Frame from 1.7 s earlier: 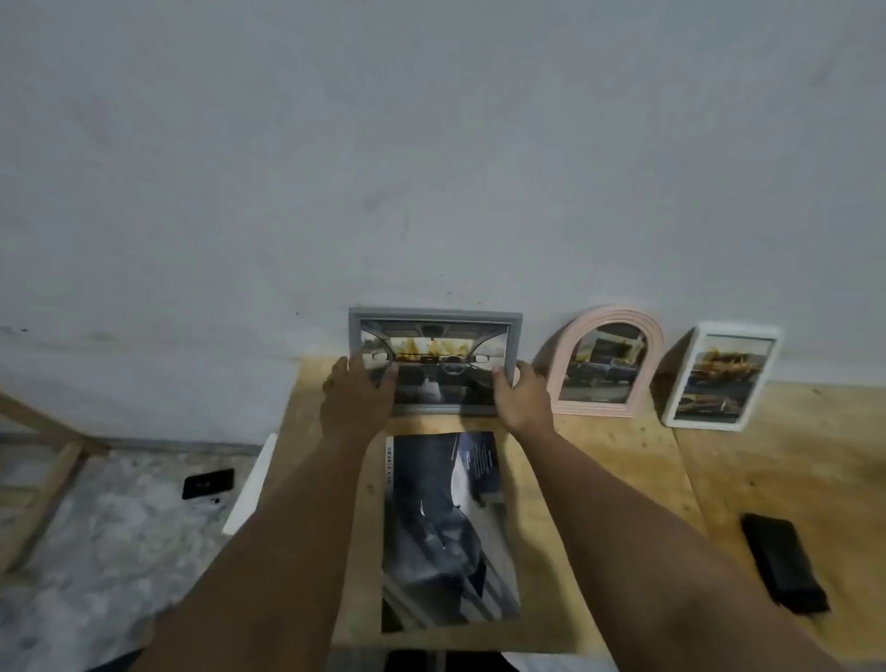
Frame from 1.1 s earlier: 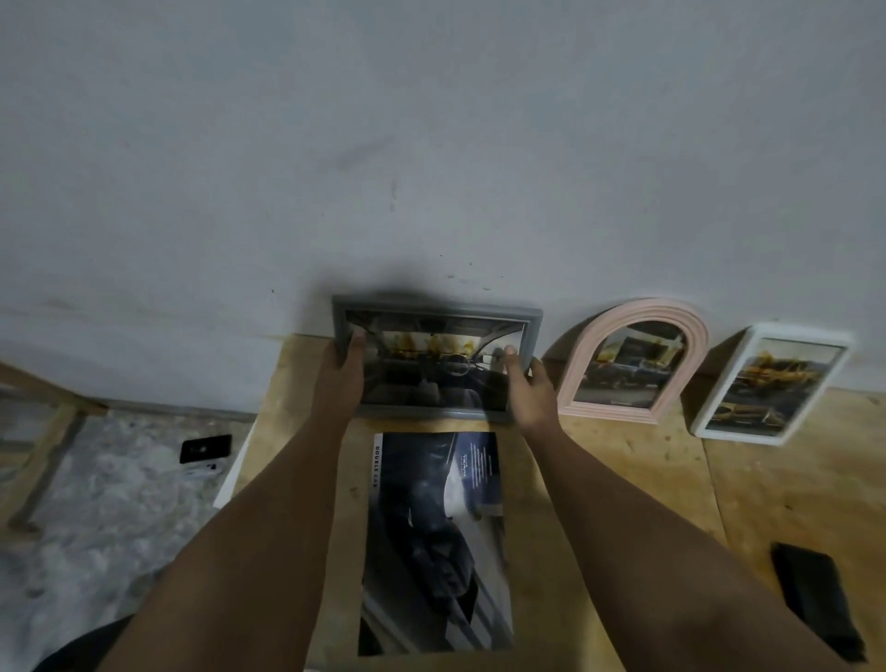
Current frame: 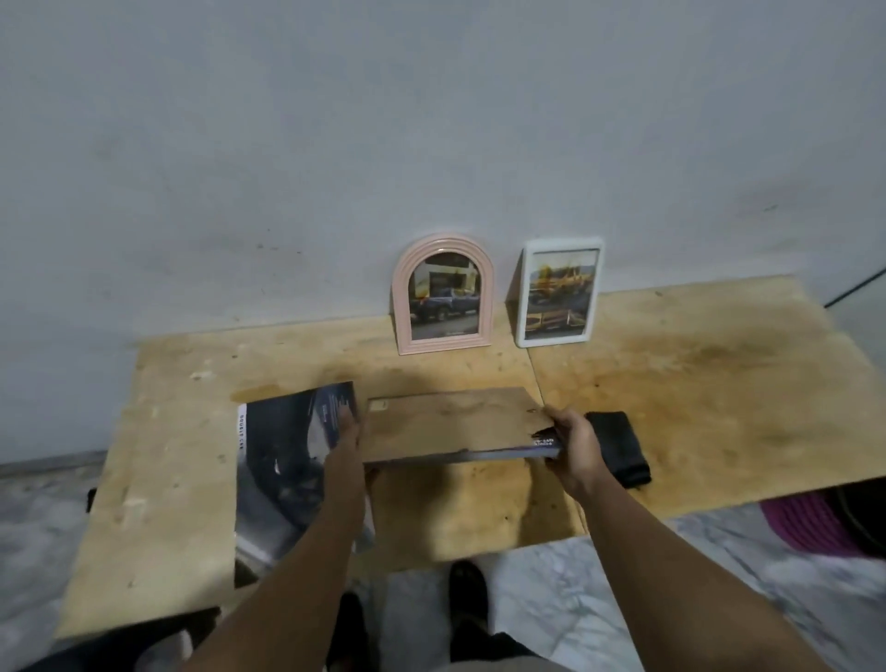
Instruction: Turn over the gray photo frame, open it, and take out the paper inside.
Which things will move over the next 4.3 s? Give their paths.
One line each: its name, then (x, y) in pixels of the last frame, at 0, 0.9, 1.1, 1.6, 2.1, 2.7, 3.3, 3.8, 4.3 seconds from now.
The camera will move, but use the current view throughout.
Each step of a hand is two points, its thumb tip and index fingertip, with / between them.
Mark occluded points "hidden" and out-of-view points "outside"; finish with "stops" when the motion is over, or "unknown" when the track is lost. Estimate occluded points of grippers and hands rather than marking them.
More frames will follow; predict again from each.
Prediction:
brown cardboard back panel: (457, 424) (455, 450) (456, 450) (456, 451) (463, 451) (546, 421) (628, 395) stops
car advert sheet with dashboard photo: (543, 441) (541, 486) (543, 485) (544, 488) (544, 488) (457, 453) (470, 451) stops
left hand: (347, 409)/(381, 436) (414, 445)/(401, 467) (417, 448)/(402, 464) (416, 453)/(403, 463) (421, 461)/(408, 478) (435, 471)/(401, 474) (432, 477)/(408, 474) (441, 474)/(410, 470) (446, 473)/(420, 473)
right hand: (554, 415)/(538, 420) (541, 439)/(547, 428) (543, 437)/(551, 432) (534, 438)/(539, 447) (555, 441)/(550, 445) (652, 405)/(641, 407) (718, 383)/(739, 378) (513, 467)/(543, 412) (522, 449)/(531, 407)

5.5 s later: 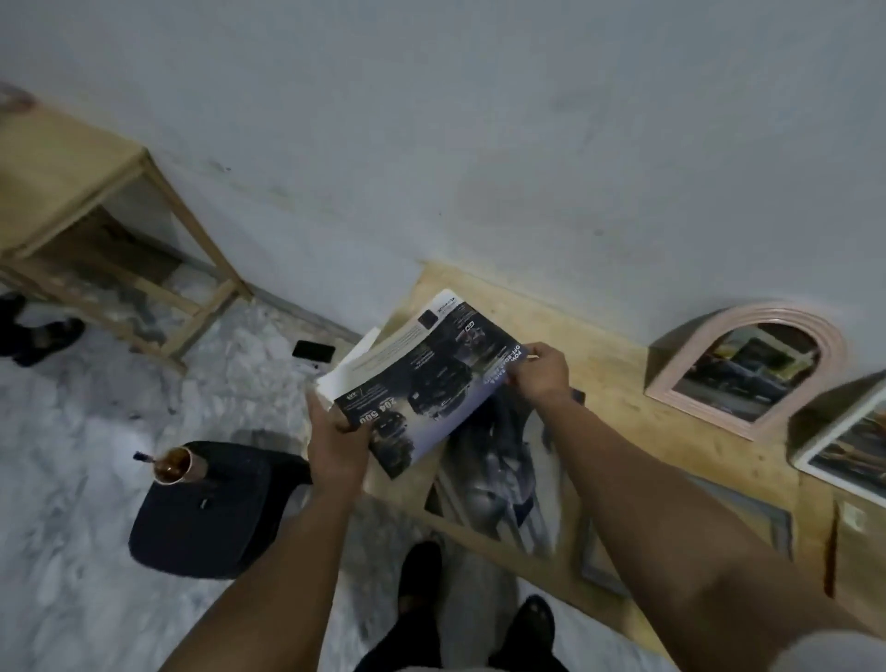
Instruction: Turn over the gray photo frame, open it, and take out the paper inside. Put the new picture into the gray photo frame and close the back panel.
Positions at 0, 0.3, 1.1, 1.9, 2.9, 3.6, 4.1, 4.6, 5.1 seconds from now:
gray photo frame: (688, 543) (688, 543) (688, 543) (688, 543) (680, 549) (667, 546) (663, 545) (683, 552) (686, 551)
brown cardboard back panel: (864, 568) (864, 568) (864, 568) (864, 568) (864, 568) (884, 603) (879, 607) (842, 564) (661, 528)
car advert sheet with dashboard photo: (422, 381) (397, 402) (395, 401) (383, 393) stops
Hilux Travo picture sheet: (501, 468) (501, 468) (508, 446) (654, 519) (681, 548) (664, 543) (659, 542) (682, 552) (604, 514)
left hand: (372, 424)/(316, 392) (364, 452)/(353, 444) (402, 461)/(385, 423) (582, 499)/(584, 482) (609, 568)/(592, 508) (610, 551)/(585, 493) (610, 550)/(584, 499) (625, 553)/(594, 511) (615, 543)/(598, 551)
right hand: (510, 373)/(511, 363) (474, 379)/(485, 361) (532, 430)/(566, 397) (739, 548)/(734, 553) (755, 616)/(774, 583) outside outside outside (808, 609)/(839, 592)

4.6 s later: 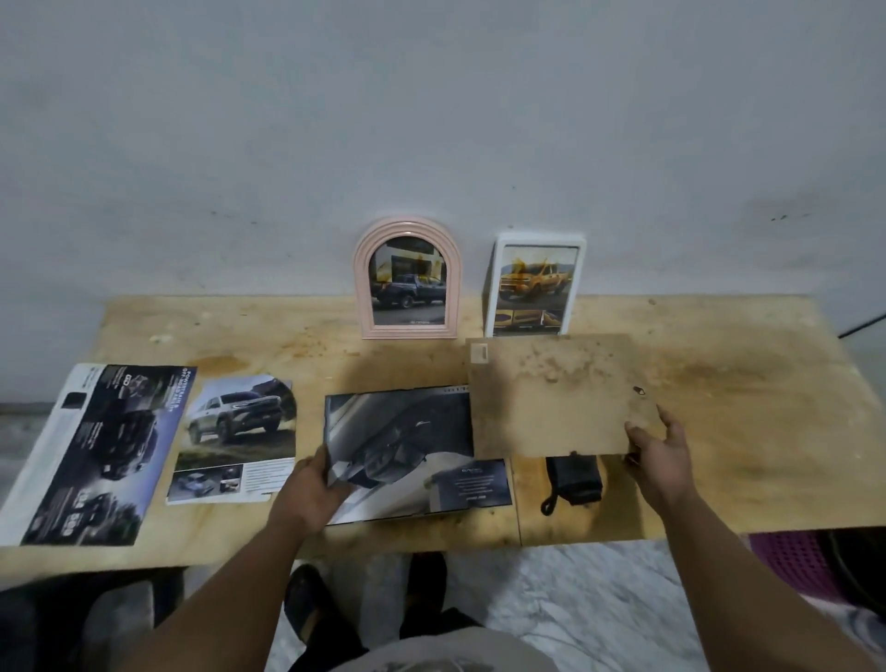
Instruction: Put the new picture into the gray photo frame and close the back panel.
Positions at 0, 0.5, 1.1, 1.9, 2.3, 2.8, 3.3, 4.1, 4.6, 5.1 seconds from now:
brown cardboard back panel: (559, 396) (431, 439) (417, 448) (414, 451) (412, 450) (414, 449) (416, 447) (413, 447) (413, 447) (420, 444)
Hilux Travo picture sheet: (417, 454) (335, 460) hidden hidden hidden hidden hidden hidden hidden (497, 478)
left hand: (353, 484)/(333, 460) (342, 480)/(335, 494) (327, 498)/(327, 491) (350, 516)/(329, 462) (354, 516)/(328, 454) (348, 506)/(328, 450) (382, 456)/(373, 411) (373, 473)/(362, 425) (363, 501)/(337, 444) (325, 479)/(326, 454)
right hand: (627, 427)/(653, 409) (497, 449)/(519, 423) (470, 473)/(499, 454) (443, 479)/(462, 425) (446, 480)/(460, 420) (456, 489)/(461, 423) (415, 438)/(435, 391) (446, 453)/(453, 408) (456, 458)/(466, 420) (493, 432)/(493, 420)

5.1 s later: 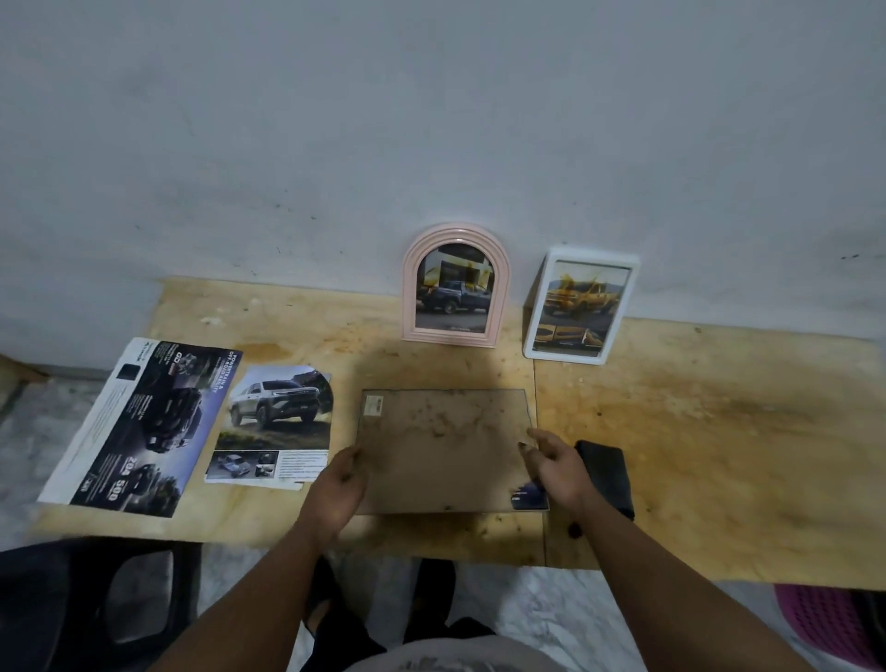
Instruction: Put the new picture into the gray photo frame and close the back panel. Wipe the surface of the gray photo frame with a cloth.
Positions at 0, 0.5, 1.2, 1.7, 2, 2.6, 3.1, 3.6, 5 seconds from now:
gray photo frame: (448, 450) (451, 402) (434, 436) (437, 440) (437, 437) (430, 434) (425, 439) stops
Hilux Travo picture sheet: (527, 495) (451, 403) (434, 435) (437, 440) (437, 437) (430, 434) (425, 439) stops
folded black cloth: (606, 478) (606, 478) (599, 485) (583, 453) (514, 435) (388, 401) (370, 471) (405, 421) (398, 412)
left hand: (357, 475)/(359, 450) (349, 394)/(357, 393) (354, 430)/(365, 433) (361, 449)/(354, 449) (368, 465)/(354, 441) (379, 490)/(349, 428) (379, 499)/(347, 435) stops
right hand: (527, 448)/(527, 435) (550, 408)/(546, 413) (607, 448)/(628, 451) (583, 447)/(575, 450) (514, 441)/(498, 438) (378, 405)/(382, 391) (362, 479)/(359, 465) (396, 432)/(398, 413) (386, 420)/(389, 404)

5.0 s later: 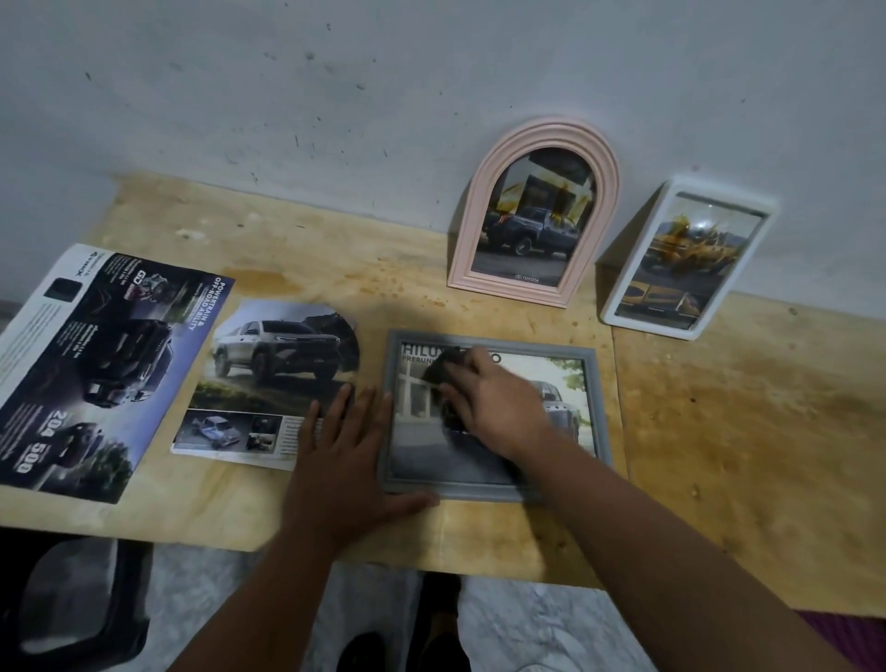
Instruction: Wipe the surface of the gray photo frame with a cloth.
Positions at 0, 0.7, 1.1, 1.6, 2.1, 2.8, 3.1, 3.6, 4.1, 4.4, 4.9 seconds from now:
folded black cloth: (448, 377) (480, 416) (513, 358) (519, 392) (507, 462) (524, 425) (529, 418) (535, 383) (518, 427) (555, 374) (556, 363)
right hand: (442, 384)/(442, 365) (486, 434)/(478, 412) (518, 368)/(513, 342) (536, 402)/(522, 380) (523, 477)/(505, 461) (542, 445)/(532, 414) (555, 404)/(547, 395) (557, 398)/(548, 371) (528, 452)/(521, 427) (560, 393)/(558, 373) (569, 390)/(566, 366)

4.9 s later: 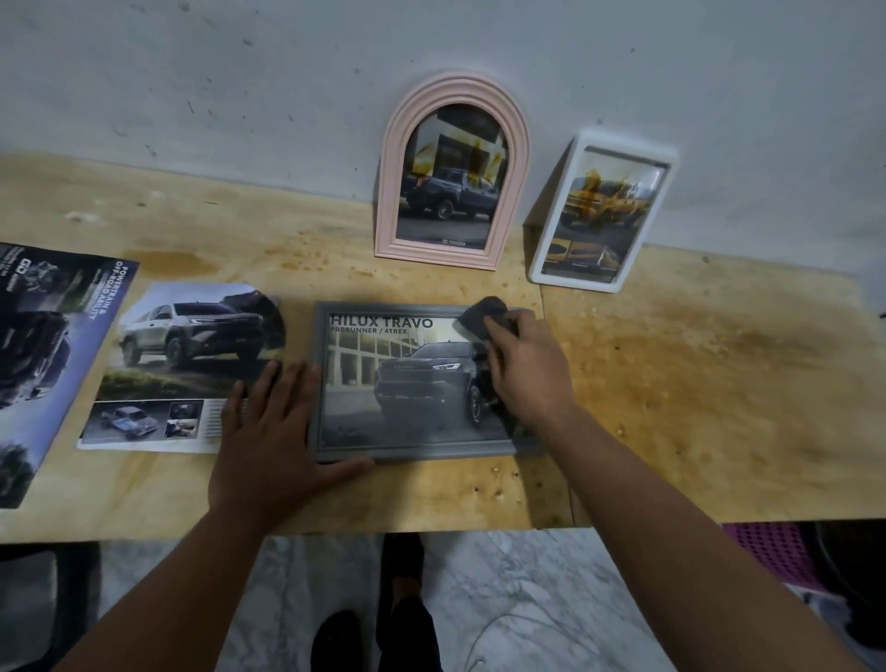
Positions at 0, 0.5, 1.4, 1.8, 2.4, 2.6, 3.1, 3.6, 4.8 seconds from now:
gray photo frame: (426, 380) (426, 379) (425, 379) (425, 378) (424, 375) (424, 376) (425, 380) (434, 380) (216, 237)
Hilux Travo picture sheet: (426, 380) (426, 379) (425, 379) (425, 378) (424, 375) (424, 376) (425, 380) (434, 380) (216, 237)
folded black cloth: (483, 323) (491, 406) (477, 344) (341, 365) (384, 315) (327, 327) (452, 391) (677, 391) (650, 395)
left hand: (368, 456)/(311, 366) (371, 458)/(312, 366) (368, 461)/(308, 371) (367, 459)/(310, 373) (368, 460)/(309, 369) (366, 458)/(309, 375) (363, 462)/(306, 374) (378, 464)/(310, 361) (84, 232)/(88, 235)
right hand: (497, 348)/(494, 325) (517, 444)/(508, 416) (496, 377)/(490, 353) (365, 394)/(356, 379) (398, 353)/(399, 331) (346, 377)/(341, 351) (444, 402)/(429, 395) (636, 416)/(624, 410) (336, 278)/(361, 269)

